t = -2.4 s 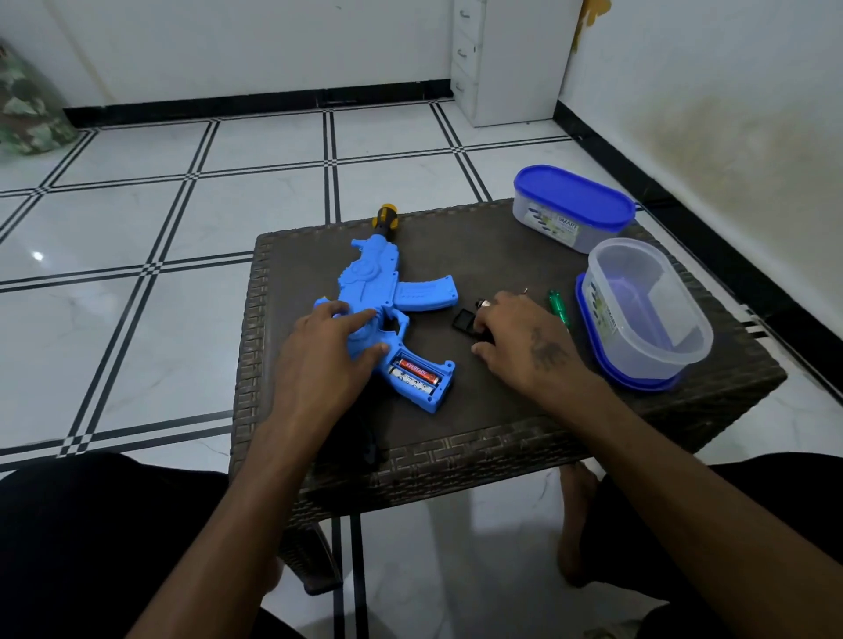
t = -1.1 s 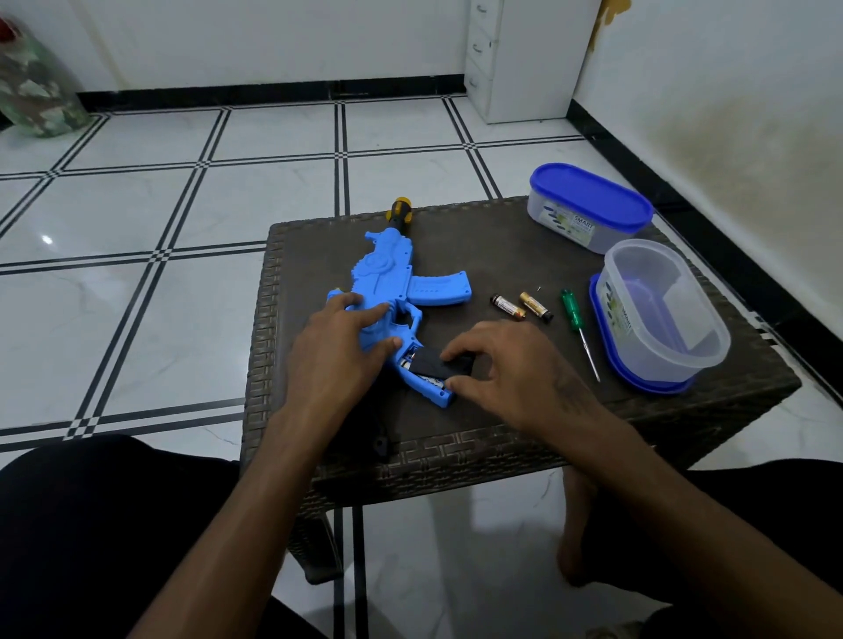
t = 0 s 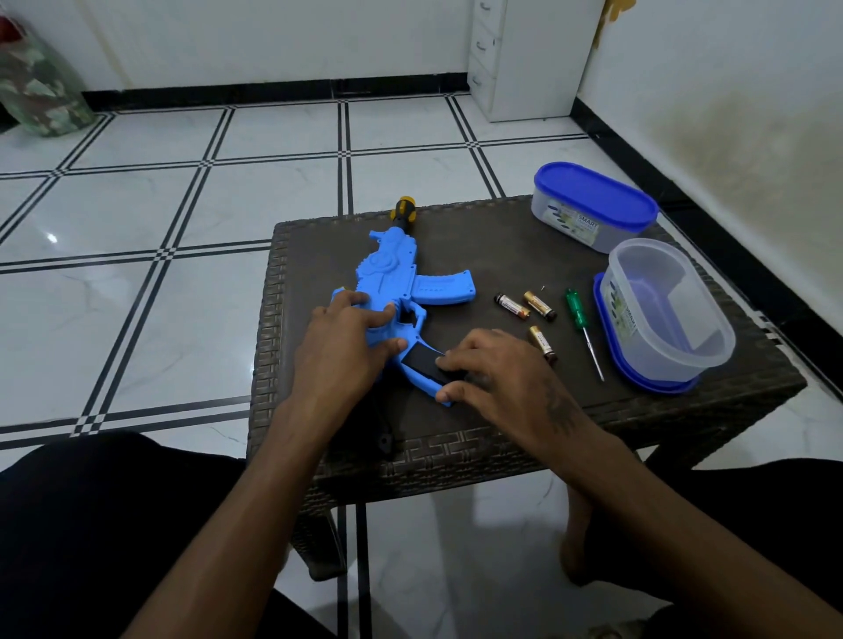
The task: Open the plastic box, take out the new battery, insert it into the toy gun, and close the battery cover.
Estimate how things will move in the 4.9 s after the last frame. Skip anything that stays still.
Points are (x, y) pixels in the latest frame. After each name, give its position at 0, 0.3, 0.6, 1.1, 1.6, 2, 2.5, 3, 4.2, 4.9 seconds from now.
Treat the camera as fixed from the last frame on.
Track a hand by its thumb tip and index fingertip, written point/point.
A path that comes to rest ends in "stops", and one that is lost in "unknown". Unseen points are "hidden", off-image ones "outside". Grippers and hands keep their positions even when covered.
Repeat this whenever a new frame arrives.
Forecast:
right hand: (437, 396)/(436, 364) (457, 394)/(443, 363) (454, 393)/(447, 367) (463, 386)/(439, 361) (466, 382)/(442, 366) (461, 379)/(450, 366) (460, 386)/(449, 370) (487, 384)/(459, 356) (470, 371)/(444, 371) (476, 372)/(456, 369)

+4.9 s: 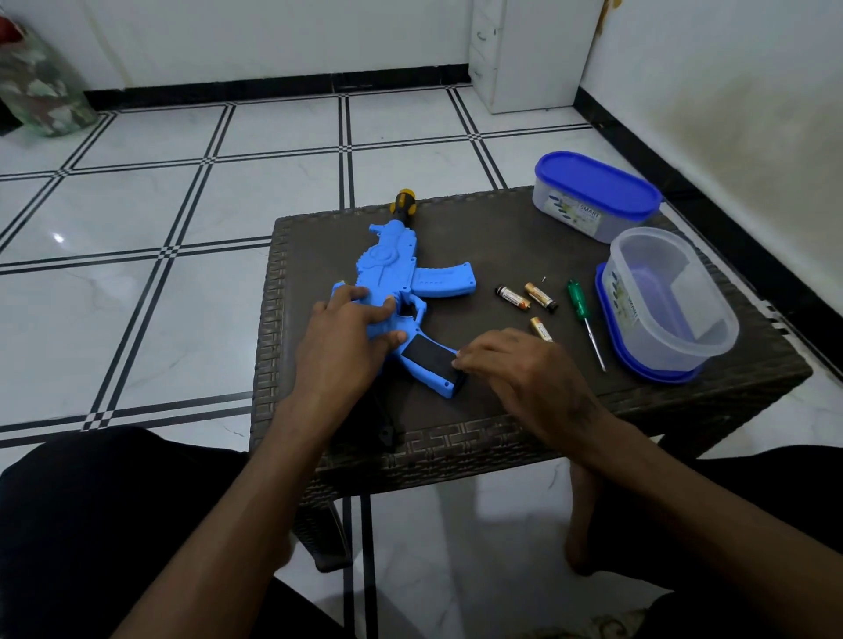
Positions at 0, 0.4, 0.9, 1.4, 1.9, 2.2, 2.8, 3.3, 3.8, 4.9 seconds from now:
clear oval plastic box: (586, 212) (586, 212) (580, 208) (581, 212) (549, 242) (554, 240) (555, 233) (551, 214) stops
blue oval lid: (598, 183) (598, 183) (590, 179) (593, 180) (567, 205) (563, 201) (565, 184) (490, 143) (387, 183) (437, 196)
AA battery: (540, 296) (540, 296) (540, 296) (540, 296) (540, 296) (540, 296) (540, 296) (540, 296) (521, 293) (537, 233)
left hand: (401, 330)/(391, 298) (408, 311)/(394, 283) (510, 221)/(501, 201) (536, 194)/(523, 160) (571, 223)/(536, 173) (573, 233)/(526, 199) (573, 214)/(528, 203) (512, 154)/(475, 175) (407, 193)/(390, 223) (457, 201)/(432, 211)
right hand: (474, 364)/(454, 361) (530, 268)/(518, 259) (589, 216)/(610, 176) (617, 186)/(642, 175) (587, 179)/(599, 182) (579, 198)/(611, 204) (606, 153)/(606, 174) (581, 168)/(574, 169) (503, 304)/(511, 288) (534, 234)/(546, 227)

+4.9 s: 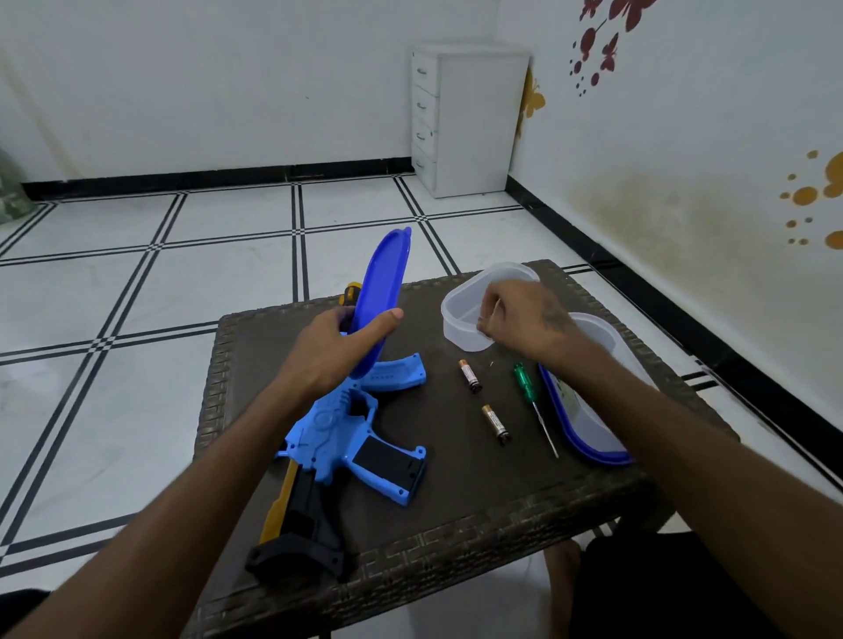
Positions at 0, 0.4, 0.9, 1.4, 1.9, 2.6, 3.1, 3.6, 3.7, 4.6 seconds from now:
clear oval plastic box: (481, 308) (481, 308) (481, 308) (481, 308) (504, 320) (515, 312) (518, 310) (519, 309) (520, 309) (506, 307)
blue oval lid: (379, 302) (388, 303) (381, 296) (454, 276) (502, 285) (503, 290) (505, 286) (505, 287) (506, 286) (510, 278)
AA battery: (469, 374) (469, 374) (453, 364) (484, 309) hidden hidden hidden hidden hidden hidden
AA battery: (480, 320) (483, 300) (483, 300) (483, 300) hidden hidden hidden hidden hidden hidden
AA battery: (495, 423) (481, 397) (464, 366) (491, 302) hidden hidden hidden hidden hidden hidden
left hand: (399, 306)/(378, 309) (406, 309)/(385, 313) (397, 303)/(382, 313) (480, 298)/(435, 300) (515, 310)/(470, 288) (513, 314)/(468, 272) (514, 312)/(471, 269) (515, 315)/(473, 269) (515, 312)/(472, 268) (576, 372)/(561, 385)
right hand: (477, 325)/(487, 317) (475, 400)/(478, 370) (463, 368)/(466, 353) (529, 246)/(521, 254) (533, 264)/(524, 260) (530, 278)/(523, 280) (512, 257)/(518, 269) (515, 262)/(529, 266) (511, 257)/(524, 273) (640, 327)/(645, 342)

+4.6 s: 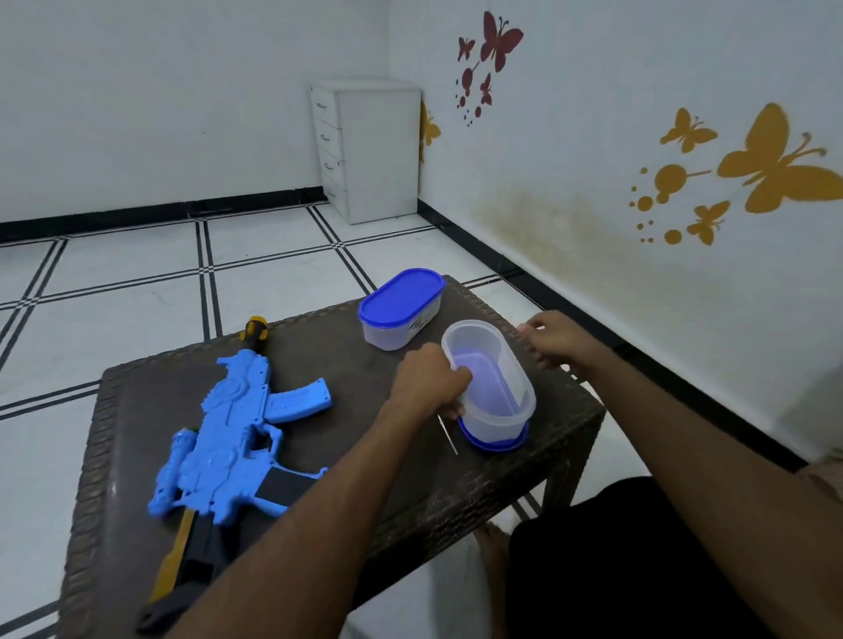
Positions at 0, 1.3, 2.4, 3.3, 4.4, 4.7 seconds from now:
clear oval plastic box: (489, 379) (490, 382) (490, 400) (491, 403) (488, 379) (496, 373)
blue oval lid: (486, 402) (507, 351) (493, 364) (491, 364) (489, 347) (491, 346)
left hand: (464, 373)/(455, 387) (460, 343)/(461, 371) (460, 351)/(457, 351) (464, 351)/(463, 369) (474, 391)/(443, 361) (388, 396)/(394, 382)
right hand: (516, 326)/(524, 338) (477, 354)/(504, 334) (490, 317)/(505, 307) (498, 317)/(496, 343) (518, 359)/(525, 366) (446, 388)/(440, 385)

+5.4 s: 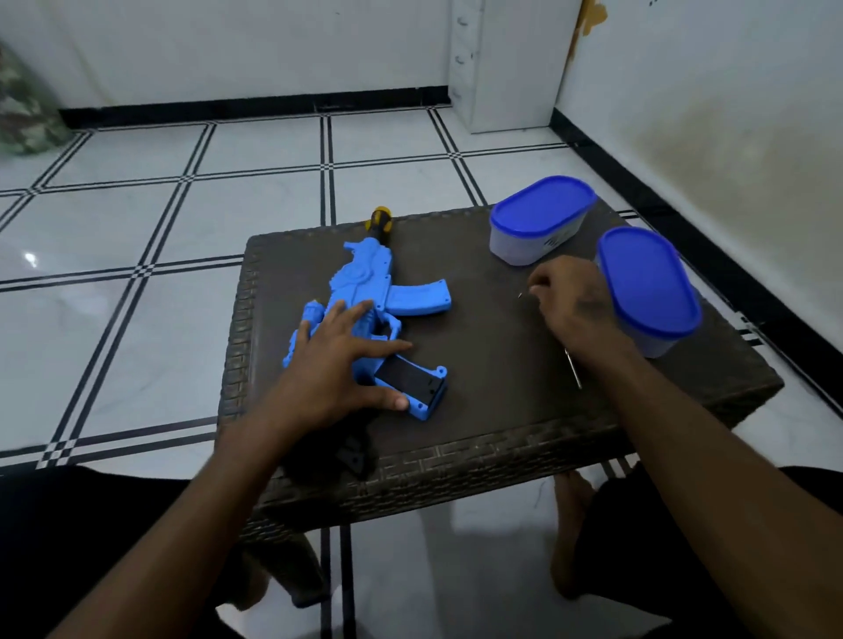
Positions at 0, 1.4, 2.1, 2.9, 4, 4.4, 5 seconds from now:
green-handled screwdriver: (559, 324) (559, 324) (559, 324) (559, 324) hidden hidden (499, 271)
tiny metal screw: (520, 294) hidden (454, 367) (442, 374) (450, 375) stops
left hand: (415, 413)/(412, 340) (423, 391)/(419, 334) (425, 361)/(421, 336) (423, 364)/(419, 335) (424, 372)/(422, 335) (424, 371)/(424, 333) (441, 355)/(430, 329)
right hand: (540, 285)/(534, 281) (525, 300)/(521, 289) (460, 368)/(448, 364) (444, 371)/(427, 361) (511, 327)/(520, 306) (525, 325)/(535, 307) (488, 278)/(489, 242)

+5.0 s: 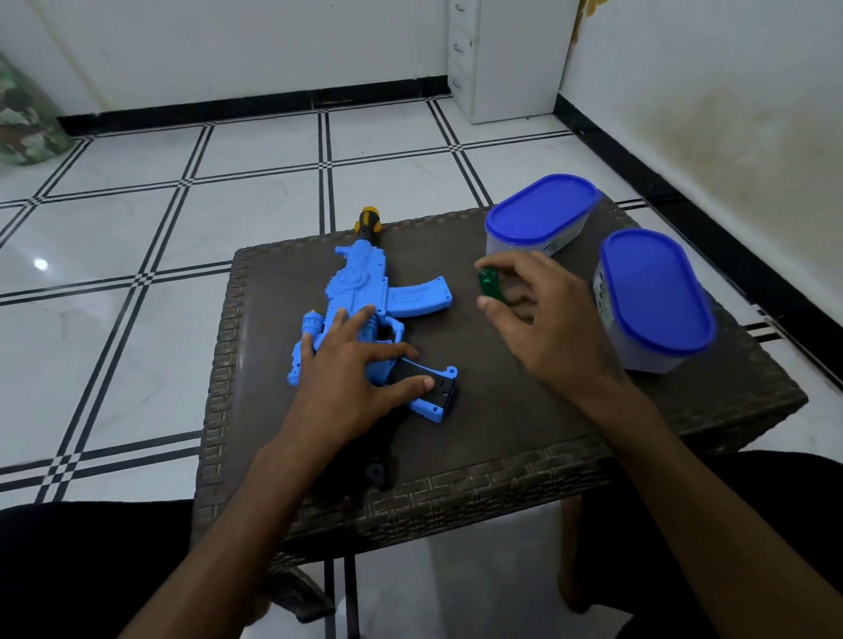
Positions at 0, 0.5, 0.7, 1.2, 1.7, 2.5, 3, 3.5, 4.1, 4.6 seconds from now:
green-handled screwdriver: (491, 290) (468, 315) (458, 322) (451, 326) (445, 330) (446, 343) (437, 340) (441, 340) (435, 341) (447, 333)
right hand: (480, 297)/(480, 258) (465, 298)/(466, 256) (455, 305)/(458, 262) (447, 312)/(449, 274) (442, 318)/(440, 278) (446, 311)/(408, 277) (445, 314)/(409, 281) (450, 312)/(406, 285) (440, 321)/(407, 286) (428, 331)/(424, 286)

